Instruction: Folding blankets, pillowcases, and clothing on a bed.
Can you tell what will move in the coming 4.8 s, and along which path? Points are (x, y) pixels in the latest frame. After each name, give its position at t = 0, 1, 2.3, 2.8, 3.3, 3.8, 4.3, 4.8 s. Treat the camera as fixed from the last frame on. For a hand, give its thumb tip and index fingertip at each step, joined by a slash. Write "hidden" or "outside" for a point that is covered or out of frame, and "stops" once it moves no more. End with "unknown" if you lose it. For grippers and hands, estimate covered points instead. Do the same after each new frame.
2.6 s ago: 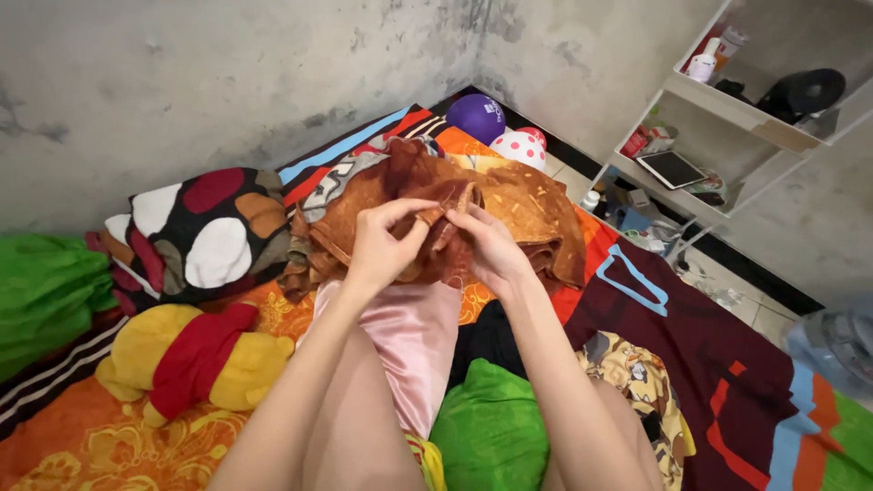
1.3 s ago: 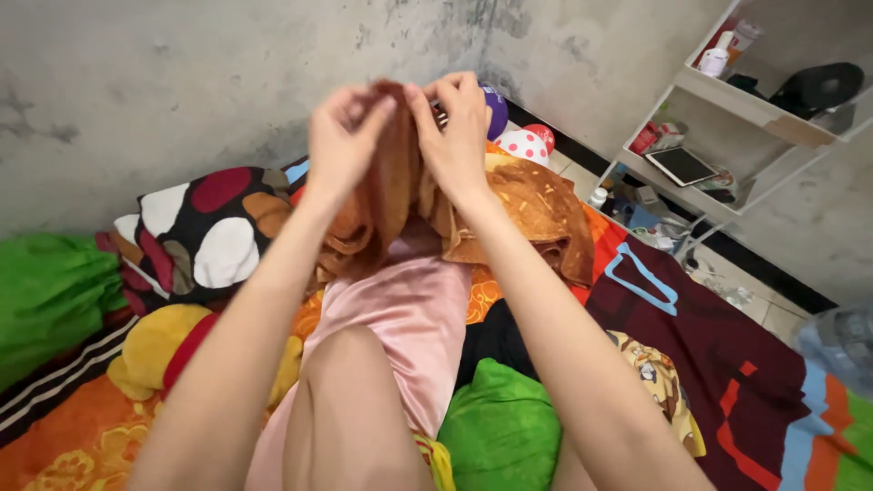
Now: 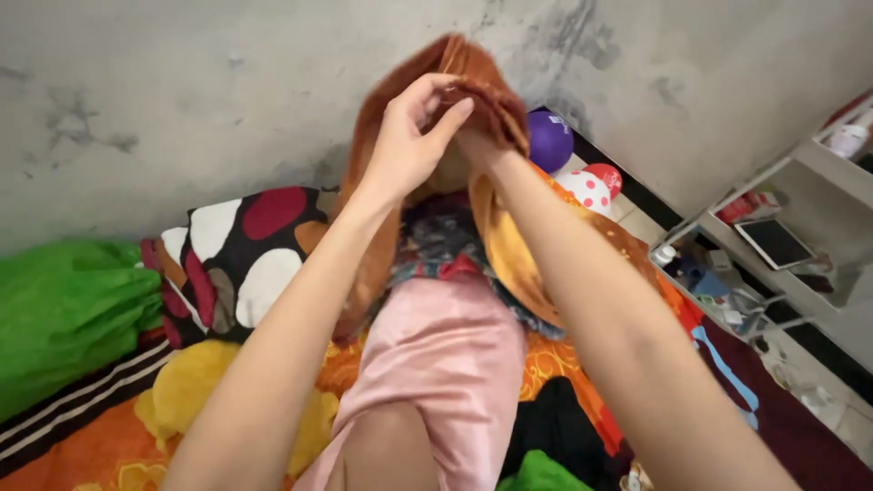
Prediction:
brown Captain America fleece blanket: (457, 184) (487, 258) (526, 251) (504, 226) (526, 241) (563, 310) (565, 331) (535, 310)
left hand: (467, 104)/(468, 84) (459, 252)/(429, 201) (422, 203)/(422, 203) (454, 109)/(452, 102) (427, 172)/(420, 163) (521, 233)/(497, 214) (561, 249)/(570, 230) (404, 154)/(355, 106)
right hand: (437, 128)/(435, 97) (480, 183)/(480, 175) (490, 312)/(502, 265) (485, 203)/(478, 202) (507, 209)/(504, 199) (657, 187)/(609, 166) (490, 287)/(494, 276) (690, 164)/(657, 170)

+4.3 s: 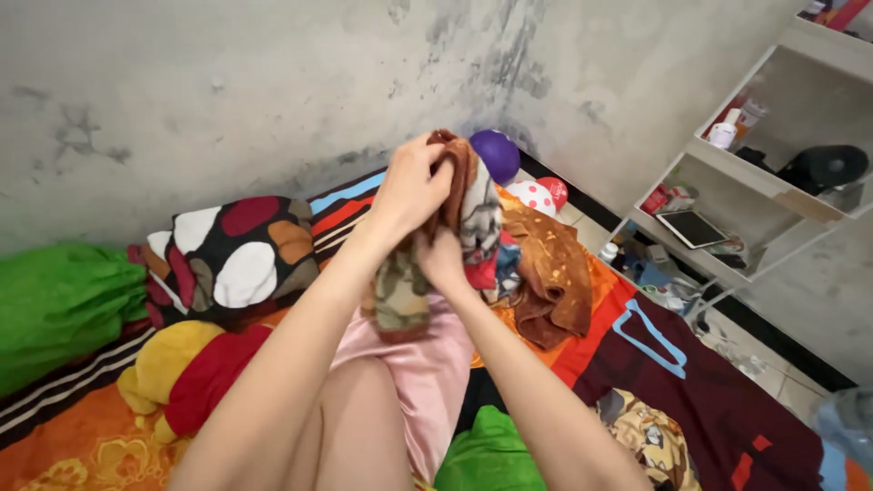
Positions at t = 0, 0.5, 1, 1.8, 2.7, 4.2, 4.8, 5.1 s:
brown Captain America fleece blanket: (471, 245) (436, 216) (415, 226) (396, 251) (441, 254) (439, 251) (416, 214) (401, 235)
left hand: (443, 159)/(451, 149) (331, 103)/(293, 68) (224, 131)/(201, 71) (231, 141)/(215, 88) (395, 216)/(368, 160) (337, 216)/(348, 222) (229, 151)/(240, 154) (308, 154)/(315, 145)
right hand: (418, 227)/(423, 222) (516, 91)/(498, 98) (581, 161)/(563, 165) (536, 258)/(537, 245) (420, 145)/(424, 138) (467, 191)/(468, 186) (591, 226)/(582, 212) (504, 273)/(500, 249)

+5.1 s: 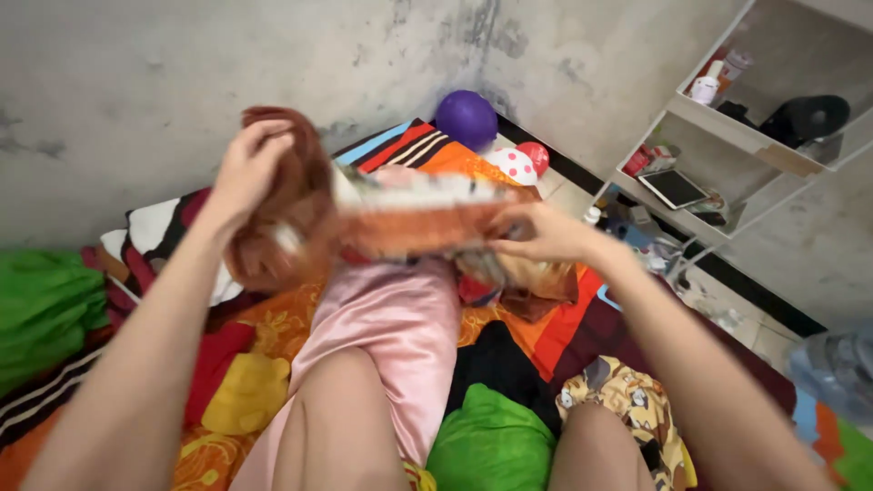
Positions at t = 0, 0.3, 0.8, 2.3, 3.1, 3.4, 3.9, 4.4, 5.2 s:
brown Captain America fleece blanket: (389, 218) (420, 258) (452, 223) (451, 191) (413, 230) (431, 217) (477, 158) (531, 166) (717, 286)
left hand: (280, 137)/(287, 126) (373, 124)/(389, 120) (351, 208)/(339, 186) (321, 93)/(304, 75) (332, 148)/(357, 155) (365, 158)/(385, 151) (435, 215)/(418, 201) (450, 109)/(448, 112) (680, 306)/(668, 297)
right hand: (498, 251)/(493, 226) (382, 174)/(430, 96) (521, 33)/(526, 11) (525, 116)/(514, 81) (380, 180)/(390, 144) (410, 180)/(401, 148) (498, 84)/(500, 48) (587, 119)/(609, 79) outside

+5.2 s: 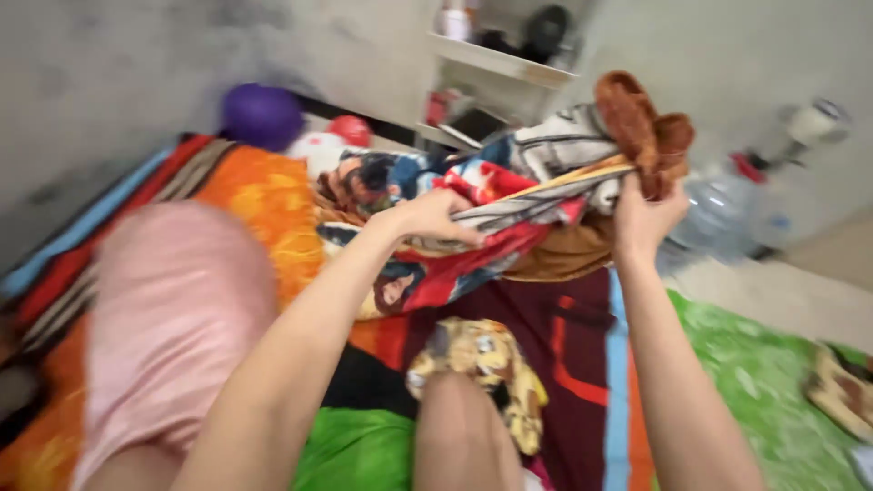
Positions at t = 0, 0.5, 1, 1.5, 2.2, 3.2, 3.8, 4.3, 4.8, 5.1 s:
brown Captain America fleece blanket: (505, 211) (532, 252) (165, 263) (105, 304) (146, 301) (63, 286) (158, 289) (216, 269) (245, 267) (246, 265)
left hand: (476, 244)/(470, 236) (314, 219)/(286, 198) outside outside outside outside outside (249, 266)/(236, 273) (252, 263)/(244, 266) (253, 266)/(245, 267)
right hand: (635, 171)/(642, 167) (693, 195)/(702, 191) (99, 140)/(107, 108) (53, 205)/(14, 184) (53, 349)/(8, 286) (197, 304)/(182, 280) (254, 316)/(251, 291) (409, 244)/(379, 253) (437, 247)/(447, 241) (438, 221)/(422, 228)

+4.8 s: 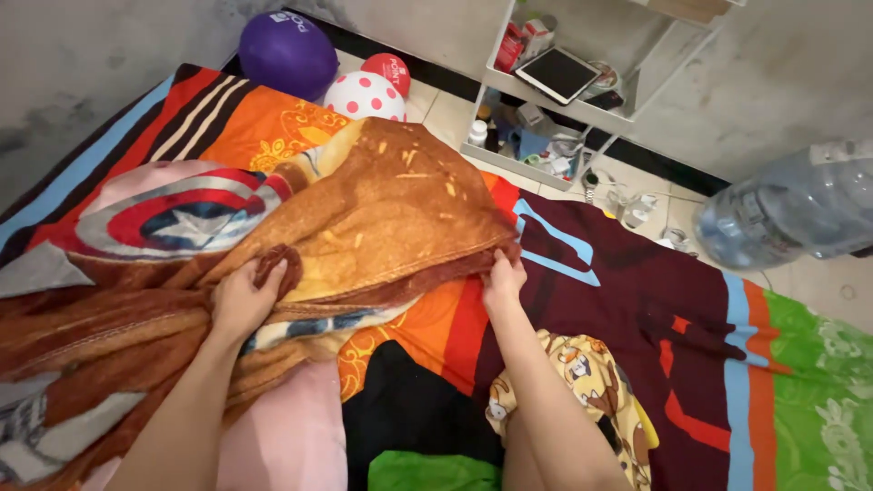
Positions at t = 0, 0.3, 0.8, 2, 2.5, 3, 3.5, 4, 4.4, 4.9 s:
brown Captain America fleece blanket: (273, 266) (275, 266) (263, 265) (254, 272) (269, 271) (283, 266) (279, 275) (286, 278) (283, 282) (270, 281)
right hand: (499, 244)/(511, 237) (508, 217)/(485, 222) (344, 279)/(339, 246) (367, 270)/(363, 235) (570, 222)/(573, 238) (470, 259)/(476, 256) (569, 277)/(590, 285) (525, 229)/(519, 219) (462, 279)/(467, 263) (447, 197)/(481, 172)

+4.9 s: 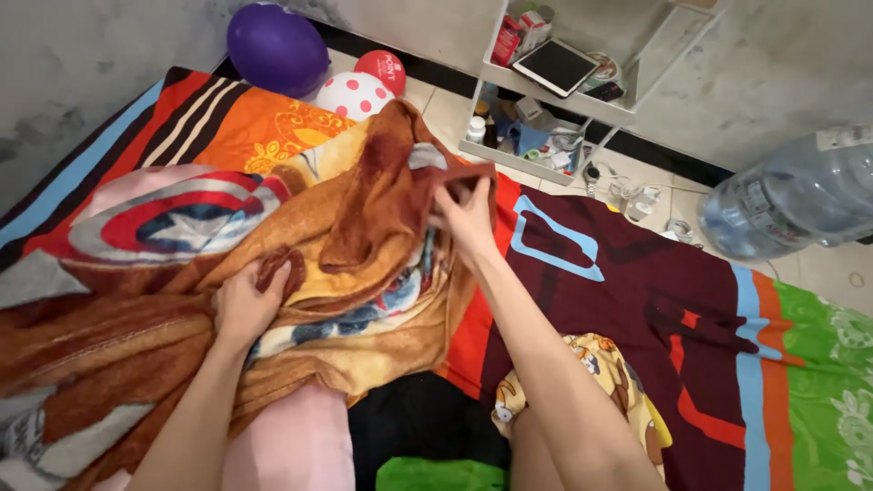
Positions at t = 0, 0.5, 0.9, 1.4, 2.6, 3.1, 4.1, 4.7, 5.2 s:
brown Captain America fleece blanket: (259, 280) (258, 290) (264, 288) (254, 283) (248, 287) (261, 283) (284, 295) (292, 304) (300, 291)
left hand: (286, 267)/(273, 266) (403, 295)/(352, 234) (341, 183)/(318, 178) (383, 245)/(369, 226) (357, 249)/(339, 219) (306, 254)/(307, 235) (314, 262)/(317, 250) (292, 301)/(299, 294) (283, 304)/(289, 296)
right hand: (435, 190)/(470, 164) (450, 222)/(493, 172) (449, 245)/(458, 231) (497, 240)/(477, 233) (483, 222)/(508, 228) (549, 224)/(553, 219) (453, 240)/(471, 198) (553, 276)/(568, 272) (523, 252)/(529, 262)

